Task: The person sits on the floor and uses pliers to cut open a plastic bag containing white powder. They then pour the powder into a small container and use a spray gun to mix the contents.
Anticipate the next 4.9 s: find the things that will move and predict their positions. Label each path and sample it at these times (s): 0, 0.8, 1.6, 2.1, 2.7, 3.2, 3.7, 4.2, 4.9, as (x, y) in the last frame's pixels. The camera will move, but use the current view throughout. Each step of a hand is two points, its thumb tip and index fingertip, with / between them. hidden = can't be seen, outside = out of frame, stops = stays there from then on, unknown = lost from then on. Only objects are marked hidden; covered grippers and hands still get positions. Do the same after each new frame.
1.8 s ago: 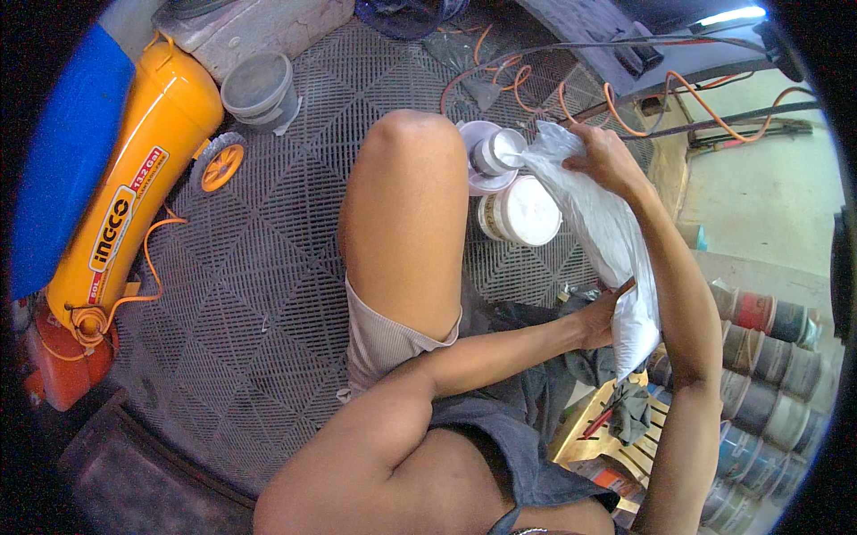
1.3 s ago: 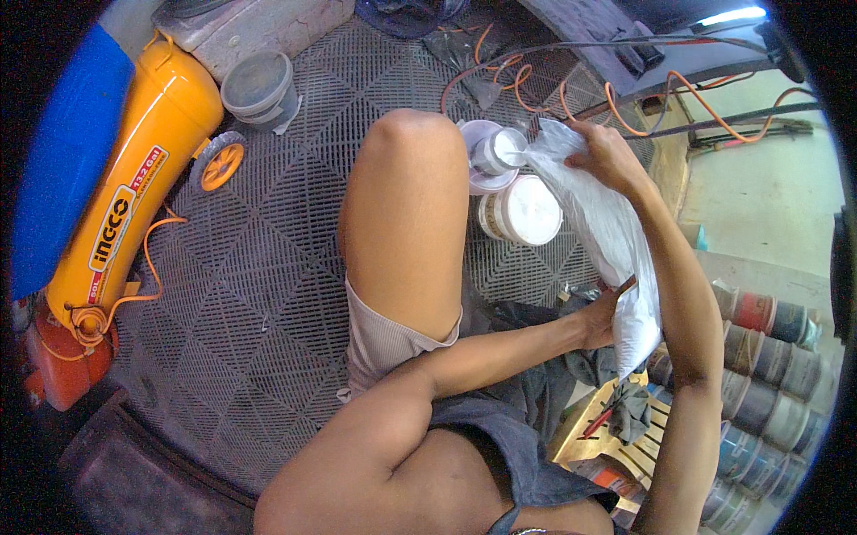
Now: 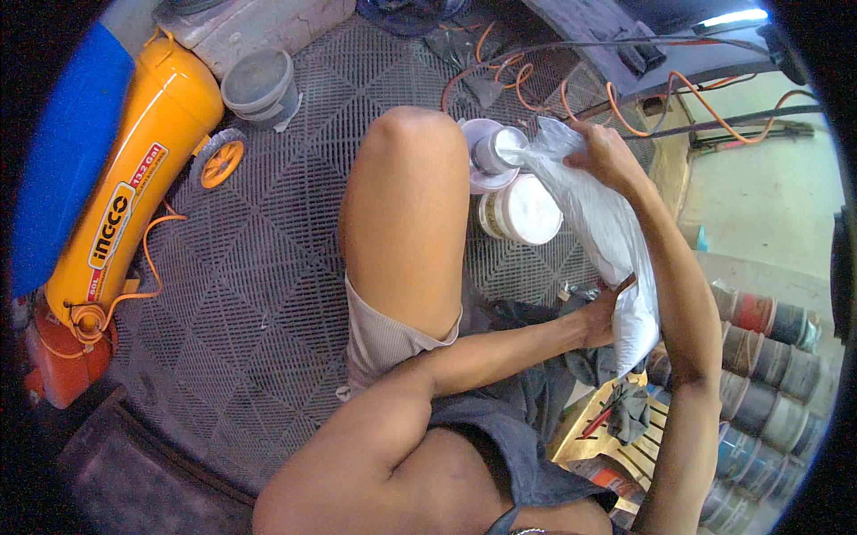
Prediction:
clear plastic bag of white powder: (608, 234) (600, 238) (570, 234) (569, 228) (614, 226) (651, 226) (704, 230) (782, 295) (782, 344)
left hand: (642, 290)/(667, 296) (623, 279)/(642, 289) (586, 289)/(572, 272) (565, 284)/(561, 249) (576, 281)/(576, 229) (597, 285)/(596, 217) (632, 265)/(625, 199) unknown
right hand: (573, 164)/(570, 130) (570, 167)/(571, 138) (579, 183)/(590, 163) (602, 199)/(611, 191) (665, 223)/(673, 219) (713, 233)/(716, 232) (772, 251)/(775, 252) (818, 289)/(818, 290) (815, 333)/(815, 338)

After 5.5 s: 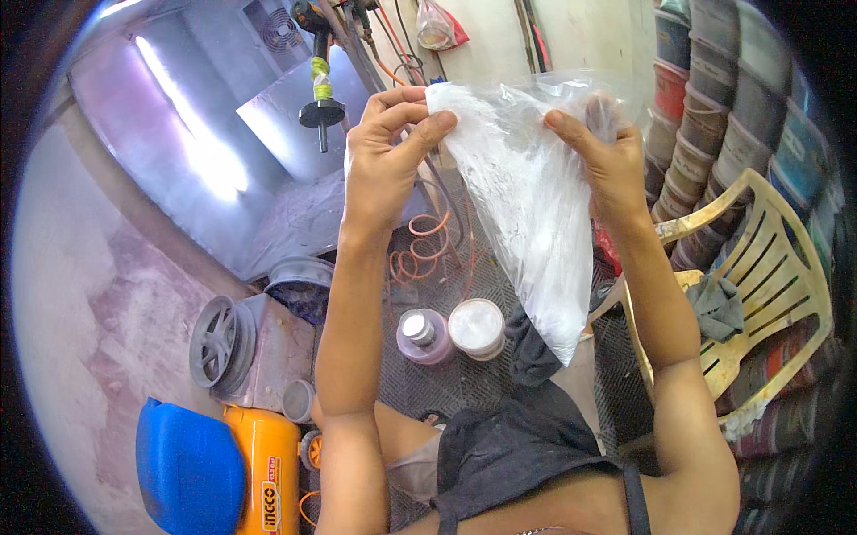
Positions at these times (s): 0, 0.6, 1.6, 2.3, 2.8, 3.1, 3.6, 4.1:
clear plastic bag of white powder: (533, 201) (559, 247) (557, 250) (570, 248) (580, 251) (586, 252) (567, 253) (561, 249)
left hand: (447, 122)/(444, 114) (490, 203)/(464, 174) (511, 235)/(483, 191) (513, 236)/(485, 185) (536, 233)/(522, 230) (543, 245)/(529, 194) (591, 285)/(589, 249) (581, 261)/(584, 248)
right hand: (550, 119)/(562, 122) (581, 189)/(589, 189) (580, 191)/(590, 192) (601, 192)/(607, 188) (614, 201)/(622, 187) (622, 206)/(630, 195) (573, 207)/(581, 198) (572, 330)/(576, 258)

